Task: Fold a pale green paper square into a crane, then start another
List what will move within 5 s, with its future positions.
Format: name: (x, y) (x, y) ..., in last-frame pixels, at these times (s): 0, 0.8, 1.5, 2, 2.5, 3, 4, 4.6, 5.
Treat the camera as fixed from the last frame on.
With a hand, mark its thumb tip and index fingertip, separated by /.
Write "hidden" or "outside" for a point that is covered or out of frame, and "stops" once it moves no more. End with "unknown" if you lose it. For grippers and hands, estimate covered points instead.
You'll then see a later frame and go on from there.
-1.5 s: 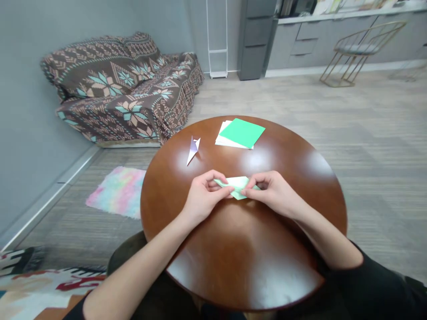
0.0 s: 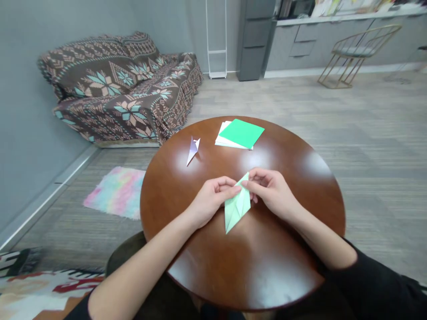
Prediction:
pale green folded paper: (237, 204) (234, 199) (234, 201) (231, 202) (231, 204) (232, 206) (234, 200) (236, 189) (237, 188)
left hand: (243, 188)/(240, 192) (245, 194)/(241, 197) (245, 195)/(239, 199) (242, 187)/(242, 192) (244, 188)/(243, 194) (244, 191)/(242, 197) (240, 185)/(239, 188) (234, 186)/(223, 174) (231, 182)/(226, 178)
right hand: (240, 182)/(246, 188) (237, 182)/(246, 192) (244, 172)/(249, 189) (236, 184)/(242, 190) (235, 187)/(243, 189) (244, 172)/(248, 191) (241, 178)/(242, 189) (236, 189)/(243, 188) (240, 190)/(243, 190)

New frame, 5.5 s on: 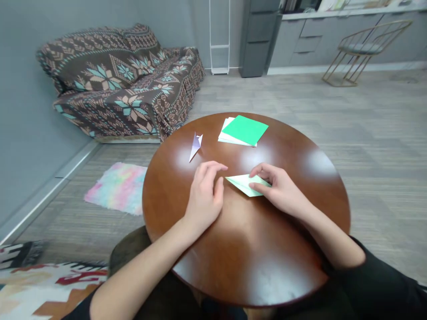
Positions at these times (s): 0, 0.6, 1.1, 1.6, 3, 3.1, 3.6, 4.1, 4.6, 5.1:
pale green folded paper: (248, 185) (249, 187) (248, 187) (248, 187) (247, 196) stops
left hand: (222, 180)/(229, 173) (252, 212)/(249, 189) (253, 212)/(250, 189) (250, 211)/(251, 190) (239, 208)/(246, 198) (239, 207)/(245, 200) (244, 200)/(239, 203) (240, 201)/(247, 194) (240, 203)/(247, 196) (241, 206)/(243, 202)
right hand: (250, 185)/(251, 180) (259, 182)/(252, 186) (256, 187)/(255, 190) (265, 191)/(266, 194) (249, 189)/(247, 192) (248, 189)/(246, 192) (258, 191)/(257, 194) (265, 191)/(266, 194) (272, 192)/(273, 194) (249, 187)/(246, 190)

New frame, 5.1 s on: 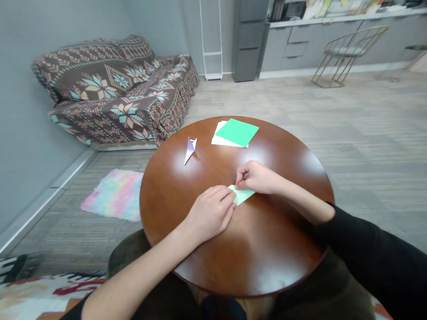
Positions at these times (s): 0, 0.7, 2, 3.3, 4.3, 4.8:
pale green folded paper: (239, 194) (237, 195) (237, 194) (234, 192) (233, 193) (229, 188)
left hand: (234, 204)/(236, 200) (226, 198)/(225, 198) (230, 194)/(231, 180) (235, 182)/(230, 187) (229, 177)/(224, 188) (226, 173)/(222, 183)
right hand: (241, 186)/(239, 189) (244, 188)/(242, 191) (256, 181)/(261, 181) (233, 187)/(241, 196) stops

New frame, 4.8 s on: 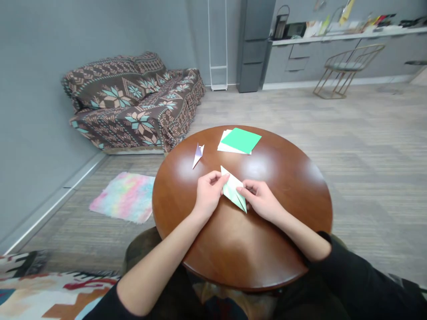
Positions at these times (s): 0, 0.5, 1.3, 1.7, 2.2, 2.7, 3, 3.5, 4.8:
pale green folded paper: (234, 189) (237, 190) (234, 207) (231, 205) (230, 206) (230, 206) (231, 205) (237, 198) (239, 201)
left hand: (231, 175)/(228, 184) (238, 185)/(237, 187) (246, 194)/(243, 203) (245, 192)/(239, 200) (243, 192)/(238, 202) (243, 192)/(240, 201) (243, 193)/(241, 201) (244, 194)/(242, 195) (235, 200)/(238, 201)
right hand: (236, 188)/(243, 198) (241, 190)/(244, 196) (243, 191)/(248, 194) (245, 187)/(248, 190) (245, 188)/(247, 192) (241, 189)/(245, 195) (249, 178)/(249, 195) (247, 181)/(253, 189) (246, 202)/(245, 205)

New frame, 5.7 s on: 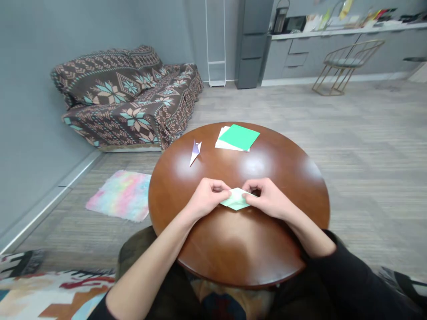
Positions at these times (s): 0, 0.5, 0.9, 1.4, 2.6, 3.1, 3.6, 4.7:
pale green folded paper: (236, 199) (235, 196) (235, 169) (230, 171) (233, 174) (232, 175) (233, 174) (242, 196)
left hand: (232, 195)/(233, 198) (228, 191)/(232, 192) (231, 183)/(217, 156) (230, 181)/(228, 179) (234, 178)/(231, 182) (234, 179)/(230, 183) (235, 178)/(218, 160) (243, 191)/(238, 189)
right hand: (246, 199)/(244, 202) (248, 196)/(246, 199) (254, 177)/(248, 178) (240, 188)/(236, 171) (240, 181)/(244, 186) (238, 182)/(246, 190) (239, 180)/(253, 181) (237, 184)/(239, 192)

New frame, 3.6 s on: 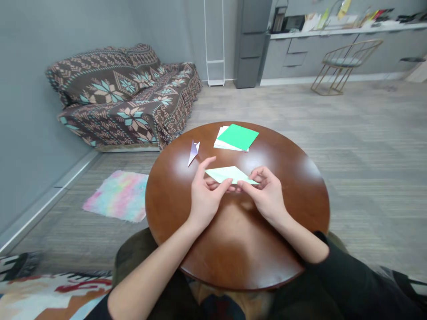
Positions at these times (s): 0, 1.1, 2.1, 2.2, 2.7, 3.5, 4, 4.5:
pale green folded paper: (232, 175) (241, 198) (244, 199) (244, 200) (244, 202) (242, 203) (242, 201) (236, 192)
left hand: (234, 180)/(216, 161) (242, 192)/(237, 190) (237, 185)/(234, 191) (237, 185)/(234, 191) (235, 182)/(233, 189) (228, 176)/(231, 183) (233, 183)/(233, 189) (235, 183)/(233, 189)
right hand: (238, 181)/(252, 182) (236, 185)/(238, 194) (236, 187)/(237, 193) (236, 187)/(238, 193) (235, 188)/(236, 194) stops

